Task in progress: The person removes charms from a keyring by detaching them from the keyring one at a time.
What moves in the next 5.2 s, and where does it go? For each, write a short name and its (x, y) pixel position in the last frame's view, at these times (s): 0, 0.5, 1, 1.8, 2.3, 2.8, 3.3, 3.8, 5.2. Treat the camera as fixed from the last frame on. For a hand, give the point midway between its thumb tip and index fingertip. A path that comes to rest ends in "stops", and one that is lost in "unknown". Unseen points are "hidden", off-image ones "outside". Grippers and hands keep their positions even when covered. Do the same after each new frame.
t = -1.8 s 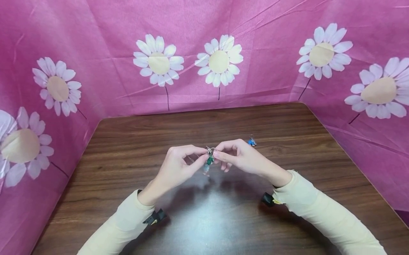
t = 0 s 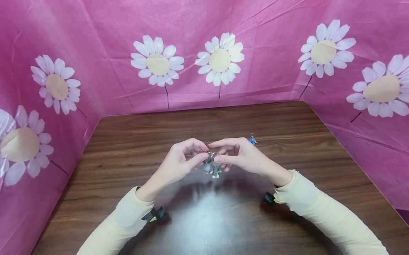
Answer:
pale blue and pink figure charm: (207, 168) (210, 168) (211, 168) (211, 167) (209, 169) (208, 167) (208, 170) (209, 169) (211, 176)
right hand: (216, 155) (216, 158) (220, 160) (219, 159) (219, 159) (220, 158) (220, 161) (220, 162) (220, 166)

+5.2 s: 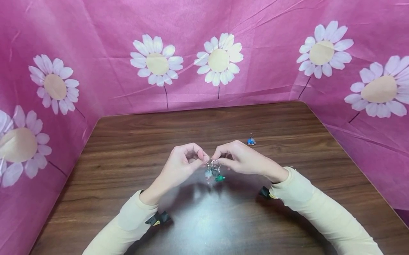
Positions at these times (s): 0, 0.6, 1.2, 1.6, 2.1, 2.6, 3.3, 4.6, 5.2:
right hand: (218, 165) (219, 160) (220, 159) (220, 160) (221, 158) (222, 154) (218, 161) (218, 158) (217, 156)

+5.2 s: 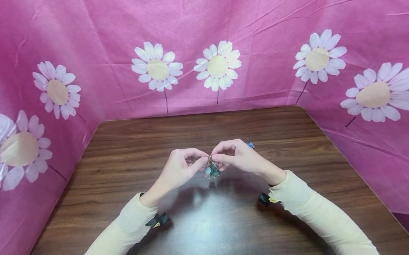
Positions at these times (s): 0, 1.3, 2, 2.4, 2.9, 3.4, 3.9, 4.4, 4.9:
metal keyring with key and green charm: (213, 166) (215, 158) (216, 158) (216, 159) (217, 157) (216, 160) (217, 160) (214, 159) (212, 161)
pale blue and pink figure charm: (208, 172) (208, 169) (188, 167) (169, 164) (161, 161) (156, 157) stops
left hand: (212, 160) (210, 162) (190, 150) (168, 148) (156, 149) (148, 150) (149, 151) (151, 146) (206, 156)
right hand: (216, 159) (220, 152) (222, 151) (223, 150) (224, 149) (223, 151) (223, 152) (220, 151) (218, 154)

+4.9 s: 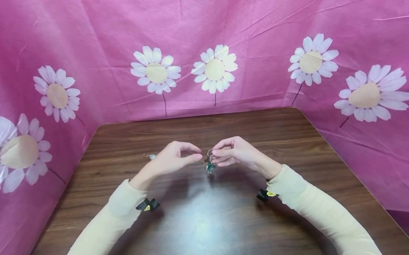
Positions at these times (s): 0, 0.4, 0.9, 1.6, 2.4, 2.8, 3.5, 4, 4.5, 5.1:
metal keyring with key and green charm: (210, 161) (209, 167) (206, 163) (202, 159) (202, 157) (201, 156) (201, 156) (202, 159) (204, 160) (206, 164)
right hand: (216, 154) (214, 160) (212, 159) (207, 157) (207, 153) (207, 153) (208, 154) (209, 157) (211, 157) (212, 159)

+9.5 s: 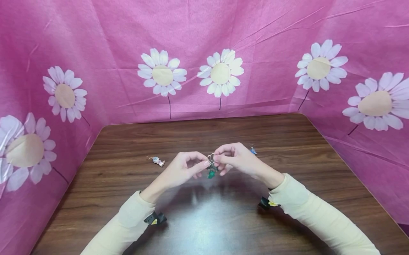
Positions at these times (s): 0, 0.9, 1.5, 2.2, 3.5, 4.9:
metal keyring with key and green charm: (212, 166) (212, 179) (212, 169) (210, 179) (201, 175) (196, 174)
small green charm with yellow feet: hidden hidden hidden (216, 179) (238, 158) (265, 154)
left hand: (213, 166) (214, 176) (214, 167) (214, 175) (203, 172) (198, 171)
right hand: (217, 160) (218, 174) (217, 166) (218, 174) (241, 148) (268, 145)

